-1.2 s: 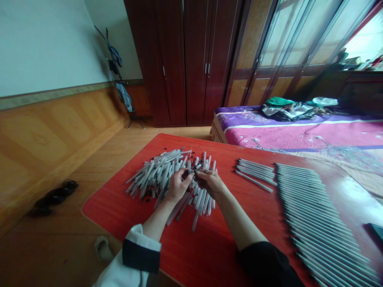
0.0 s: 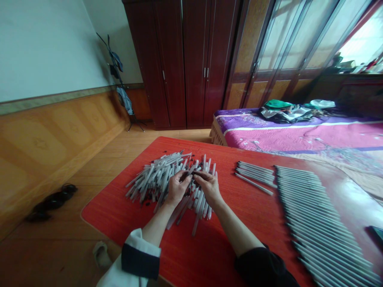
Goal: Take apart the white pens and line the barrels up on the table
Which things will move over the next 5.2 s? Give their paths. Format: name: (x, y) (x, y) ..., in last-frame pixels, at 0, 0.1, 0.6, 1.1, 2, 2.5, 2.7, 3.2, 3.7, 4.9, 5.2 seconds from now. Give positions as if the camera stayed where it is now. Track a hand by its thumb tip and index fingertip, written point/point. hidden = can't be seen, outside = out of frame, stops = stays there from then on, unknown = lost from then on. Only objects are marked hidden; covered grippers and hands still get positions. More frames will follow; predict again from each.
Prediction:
white pen with black tip: (189, 176) (188, 176) (188, 177) (188, 176) (193, 175) (193, 175) (193, 175) (202, 185) (206, 190) stops
left hand: (191, 176)/(191, 174) (191, 176)/(192, 174) (191, 175)/(192, 176) (191, 175)/(192, 176) (193, 178)/(195, 175) (193, 178)/(195, 176) (193, 178)/(195, 176) (202, 189)/(205, 185) (203, 192)/(207, 191) stops
right hand: (194, 175)/(192, 172) (194, 176)/(192, 172) (194, 175)/(193, 175) (196, 173)/(195, 172) (202, 170)/(199, 167) (202, 171)/(198, 170) (203, 172)/(198, 172) (213, 183)/(211, 185) (217, 191)/(214, 190) (218, 192)/(214, 192) (218, 193)/(215, 193)

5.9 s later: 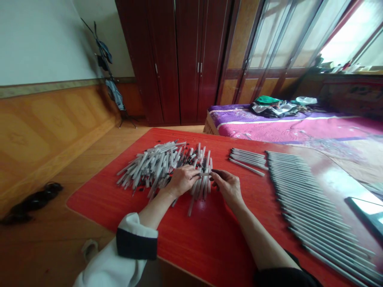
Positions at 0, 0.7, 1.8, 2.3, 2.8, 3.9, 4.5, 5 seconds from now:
white pen with black tip: (202, 175) (201, 175) (170, 156) (171, 158) (187, 162) (192, 164) (198, 161) (245, 168)
left hand: (199, 177)/(201, 176) (201, 178)/(200, 177) (172, 153)/(175, 157) (169, 151)/(171, 154) (180, 154)/(181, 157) (192, 159)/(191, 161) (192, 158)/(191, 158) (187, 157)/(186, 153)
right hand: (213, 172)/(210, 174) (211, 173)/(211, 176) (196, 155)/(194, 156) (192, 157)/(191, 157) (202, 174)/(201, 173) (203, 172)/(199, 172) (217, 169)/(214, 169) (256, 172)/(253, 173)

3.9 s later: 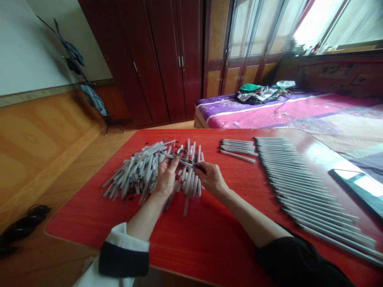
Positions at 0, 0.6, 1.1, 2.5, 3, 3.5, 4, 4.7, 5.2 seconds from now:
white pen with black tip: (181, 162) (187, 158) (236, 157) stops
white pen barrel: hidden hidden hidden hidden hidden hidden (172, 163) (184, 161) (197, 167)
thin black pen refill: hidden hidden hidden hidden hidden hidden hidden (208, 154) (215, 158)
left hand: (179, 157)/(179, 159) (179, 157)/(179, 156) (174, 155)/(174, 151) (152, 153)/(152, 152) (160, 155)/(159, 151) (159, 154)/(159, 151) (179, 162)/(180, 159) (181, 167)/(181, 159) (188, 172)/(194, 167)
right hand: (194, 169)/(190, 169) (207, 164)/(204, 164) (246, 159)/(244, 161) unknown

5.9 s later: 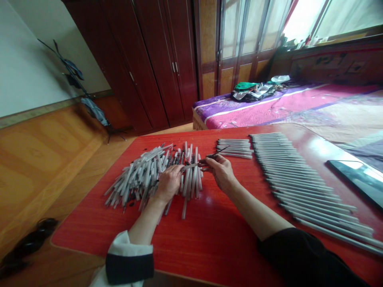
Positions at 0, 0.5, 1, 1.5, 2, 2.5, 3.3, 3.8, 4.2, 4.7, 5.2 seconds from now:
white pen barrel: (190, 166) (190, 166) (175, 161) (178, 163) (181, 166) (186, 168) (182, 166) (183, 164) (184, 165) (168, 159) (154, 158)
thin black pen refill: (217, 154) (207, 158) (199, 164) (195, 164) (196, 160) (199, 158) (201, 161) (201, 155) (200, 157) (205, 158) (187, 165)
left hand: (180, 171)/(185, 167) (183, 172)/(187, 167) (174, 165)/(176, 161) (178, 167)/(181, 162) (180, 169)/(184, 165) (186, 170)/(190, 165) (184, 169)/(188, 168) (182, 168)/(185, 166) (183, 169)/(186, 166) (172, 161)/(173, 160) (156, 159)/(159, 157)
right hand: (205, 159)/(207, 158) (199, 163)/(200, 163) (197, 165)/(195, 162) (194, 167)/(192, 163) (203, 157)/(203, 157) (211, 153)/(212, 155) (207, 154)/(209, 156) (212, 151)/(214, 152) (209, 152)/(211, 154) (201, 160)/(199, 158) (187, 168)/(188, 169)

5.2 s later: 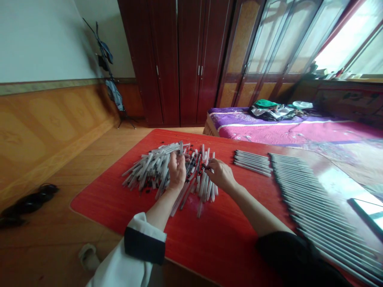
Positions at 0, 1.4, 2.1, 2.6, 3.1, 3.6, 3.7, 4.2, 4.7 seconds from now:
white pen barrel: (181, 153) (191, 161) (211, 169) (211, 169) (211, 170) stops
left hand: (183, 154)/(185, 154) (193, 160)/(195, 157) (206, 173)/(209, 170) (204, 173)/(208, 169) stops
right hand: (207, 170)/(207, 171) (204, 164)/(204, 167) (224, 169)/(222, 167) (223, 170)/(221, 168) (223, 170)/(220, 167) (223, 170)/(222, 168) (223, 171)/(222, 169) (220, 172)/(219, 170) (218, 171)/(218, 177)

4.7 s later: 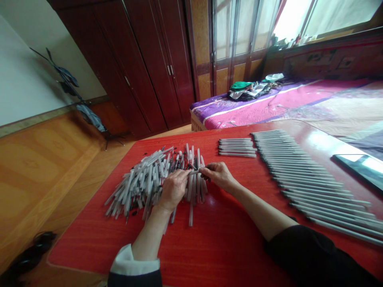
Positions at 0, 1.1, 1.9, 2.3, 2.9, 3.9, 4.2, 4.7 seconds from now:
right hand: (199, 170)/(201, 175) (201, 166)/(206, 177) (200, 167)/(201, 173) (201, 166)/(203, 174) (201, 167)/(202, 172) (202, 166)/(205, 176) (202, 165)/(209, 178) (202, 164)/(208, 177)

